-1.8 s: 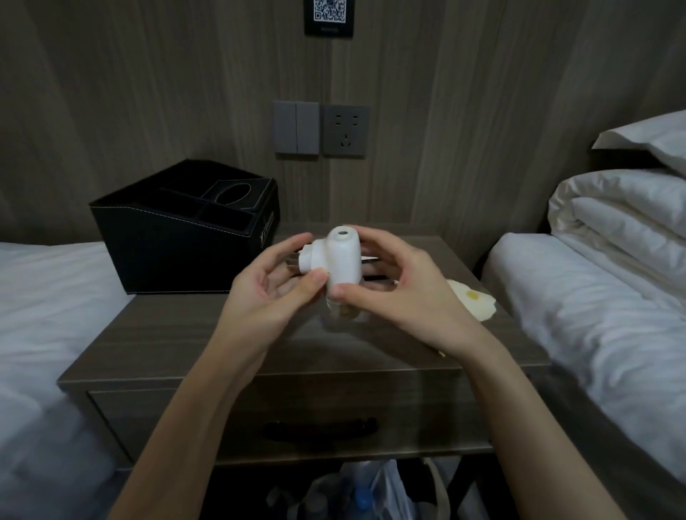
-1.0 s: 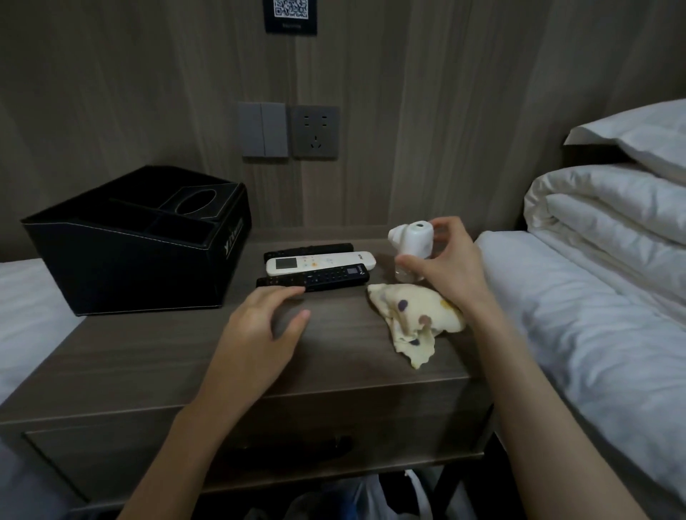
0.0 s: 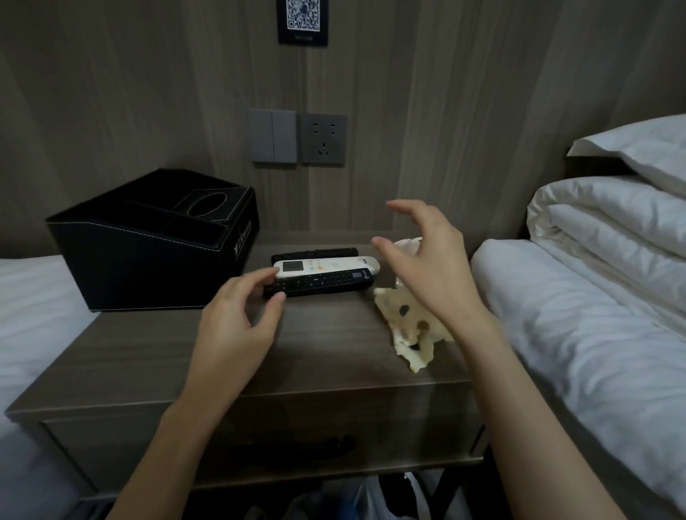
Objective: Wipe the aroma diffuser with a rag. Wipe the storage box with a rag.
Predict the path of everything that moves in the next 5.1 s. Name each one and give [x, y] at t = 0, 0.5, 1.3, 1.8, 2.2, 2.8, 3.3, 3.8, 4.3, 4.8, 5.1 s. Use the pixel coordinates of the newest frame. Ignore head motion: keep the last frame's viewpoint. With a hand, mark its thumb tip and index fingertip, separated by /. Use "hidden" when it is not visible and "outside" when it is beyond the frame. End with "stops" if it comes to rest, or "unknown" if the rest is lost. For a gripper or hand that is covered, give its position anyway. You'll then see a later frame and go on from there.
cream spotted rag: [411, 323] [411, 323] [411, 323] [411, 323] [411, 323] [411, 323] [411, 323] [411, 323] [433, 352] [317, 319] [330, 287]
black leather storage box: [160, 240] [160, 240] [150, 224] [148, 223] [141, 229] [113, 238] [122, 242] [119, 245] [88, 265] [61, 277] [66, 274]
black remote control: [319, 283] [319, 283] [300, 282] [297, 294] [243, 243] [35, 150] [204, 272] [162, 280] [124, 272] stops
left hand: [282, 293]/[280, 262] [205, 279]/[177, 230] [228, 264]/[211, 248] [220, 267]/[203, 251] [192, 278]/[172, 259] [114, 291]/[83, 278] [108, 283]/[78, 281] [110, 287]/[76, 290] [68, 317]/[33, 323] [41, 334]/outside [47, 331]/outside
right hand: [376, 237]/[388, 199] [293, 284]/[289, 250] [293, 295]/[288, 274] [304, 312]/[290, 292] [263, 262]/[262, 213] [138, 171]/[166, 122] [277, 303]/[253, 267] [286, 303]/[275, 266] [387, 321]/[381, 295] [281, 301]/[256, 268] [312, 278]/[287, 249]

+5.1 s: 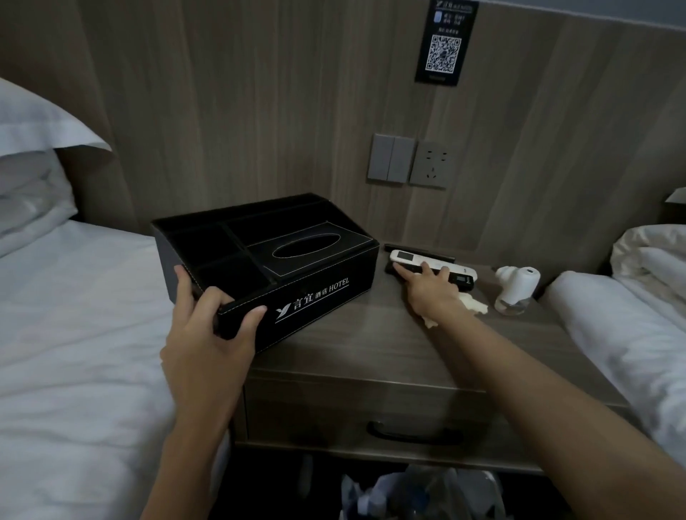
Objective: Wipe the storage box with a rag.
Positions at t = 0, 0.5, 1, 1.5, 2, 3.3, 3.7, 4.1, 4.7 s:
cream spotted rag: [467, 305] [425, 308] [476, 300] [371, 262] [359, 279] [461, 283] [501, 313] [442, 286] [522, 296]
black leather storage box: [268, 267] [284, 266] [359, 303] [383, 309] [382, 314] [387, 311] [387, 314] [397, 312] [399, 305]
left hand: [267, 310]/[239, 316] [271, 307]/[244, 312] [291, 331]/[269, 337] [309, 302]/[300, 288] [344, 327]/[299, 262] [342, 329]/[298, 270] [345, 334]/[302, 273] [353, 332]/[306, 279] [363, 323]/[314, 271]
right hand: [419, 289]/[396, 260] [412, 258]/[409, 245] [434, 266]/[450, 262] [345, 274]/[354, 256] [361, 275]/[343, 268] [380, 299]/[358, 289] [418, 333]/[384, 322] [405, 263]/[388, 252] [460, 295]/[407, 285]

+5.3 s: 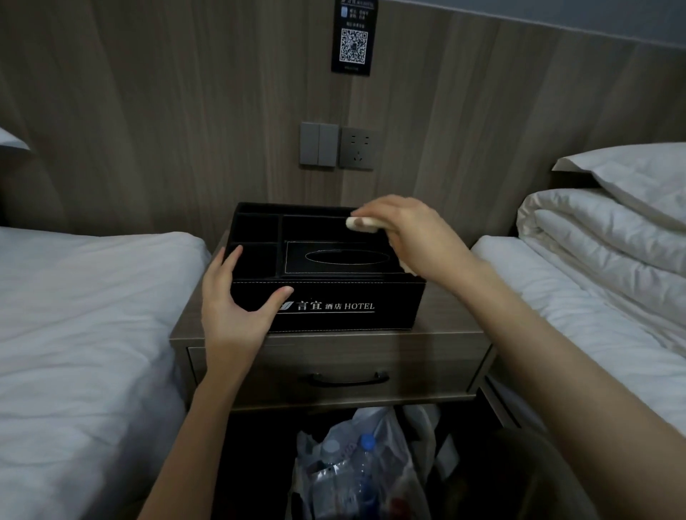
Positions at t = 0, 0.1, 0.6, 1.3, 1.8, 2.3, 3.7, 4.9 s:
cream spotted rag: [368, 225] [357, 236] [434, 252] [285, 194] [268, 202] [306, 210] [352, 212] [265, 227]
left hand: [286, 286]/[241, 245] [287, 287]/[247, 250] [286, 286]/[256, 274] [280, 288]/[253, 276] [275, 280]/[237, 283] [275, 281]/[243, 287] [277, 283]/[242, 288] [251, 301]/[215, 266]
right hand: [393, 227]/[356, 215] [377, 237]/[349, 232] [406, 258]/[364, 251] [309, 205]/[272, 193] [285, 219]/[236, 204] [334, 227]/[284, 207] [371, 217]/[342, 212] [257, 258]/[217, 246]

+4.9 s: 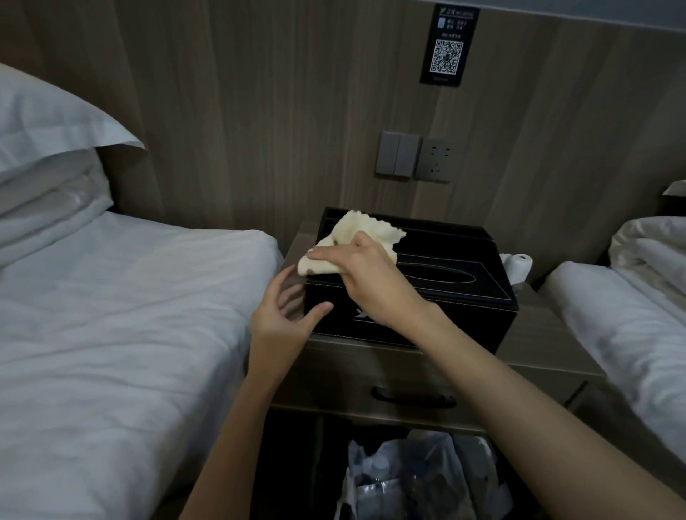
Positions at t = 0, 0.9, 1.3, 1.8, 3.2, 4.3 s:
cream spotted rag: [352, 235] [503, 279] [540, 266] [499, 270] [506, 325] [502, 323]
left hand: [330, 307]/[298, 268] [332, 310]/[305, 267] [340, 321]/[308, 275] [357, 330]/[340, 274] [358, 328]/[342, 274] [347, 286]/[345, 288]
right hand: [341, 265]/[305, 249] [500, 322]/[466, 307] [558, 304]/[528, 265] [510, 277]/[474, 279] [523, 349]/[503, 323] [501, 312]/[516, 306]

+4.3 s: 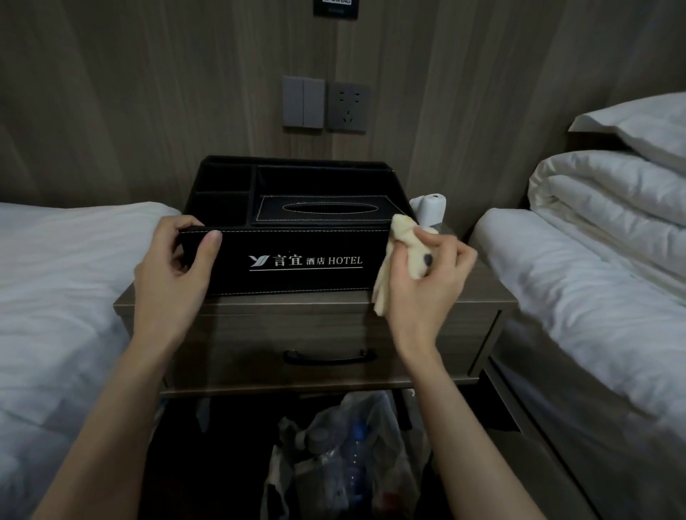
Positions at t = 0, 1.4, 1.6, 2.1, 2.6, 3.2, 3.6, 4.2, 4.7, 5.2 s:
cream spotted rag: [403, 255] [219, 292] [230, 271] [255, 258] [373, 246] [427, 242] [402, 241] [396, 243] [392, 247] [398, 255]
black leather storage box: [295, 227] [297, 226] [296, 224] [302, 224] [297, 223] [299, 220] [299, 220] [279, 215] [276, 209] [304, 226]
left hand: [219, 231]/[210, 231] [99, 218]/[170, 200] [112, 218]/[184, 206] [194, 230]/[204, 225] [202, 225]/[211, 224] [228, 250]/[201, 214] [306, 283]/[292, 231] [332, 243]/[299, 193] [375, 252]/[359, 231] [252, 231]/[273, 222]
right hand: [401, 244]/[415, 235] [219, 312]/[196, 297] [230, 296]/[207, 290] [235, 297]/[222, 296] [361, 274]/[353, 284] [427, 242]/[434, 194] [401, 247]/[390, 203] [397, 216]/[392, 160] [380, 218]/[371, 178] [397, 226]/[410, 186]

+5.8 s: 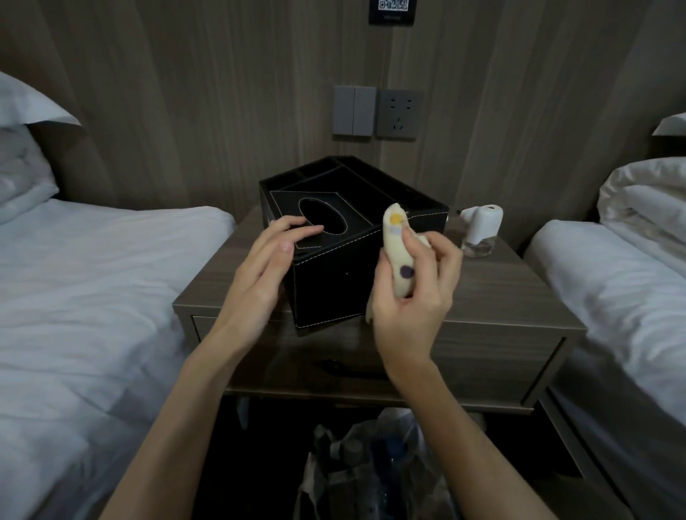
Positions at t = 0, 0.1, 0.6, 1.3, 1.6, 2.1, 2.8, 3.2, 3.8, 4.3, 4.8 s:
cream spotted rag: [399, 252] [381, 261] [339, 330] [369, 255] [341, 303] [452, 218] [396, 306] [462, 257] [326, 323] [382, 266] [398, 256]
black leather storage box: [345, 236] [343, 236] [349, 240] [346, 237] [346, 237] [346, 242] [352, 241] [352, 240] [266, 241] [264, 242] [315, 254]
left hand: [288, 238]/[322, 227] [289, 238]/[320, 226] [291, 242]/[319, 225] [288, 242]/[310, 221] [286, 243]/[308, 224] [299, 247]/[312, 227] [300, 248]/[312, 228] [308, 268]/[311, 241] [195, 240]/[179, 203] [289, 225]/[274, 233] [240, 241]/[216, 252]
right hand: [386, 254]/[398, 227] [372, 266]/[381, 237] [339, 347]/[326, 328] [366, 269]/[361, 234] [316, 327]/[294, 315] [460, 241]/[446, 212] [366, 335]/[342, 329] [464, 266]/[475, 216] [335, 318]/[292, 269] [385, 271]/[362, 242] [392, 264]/[400, 217]

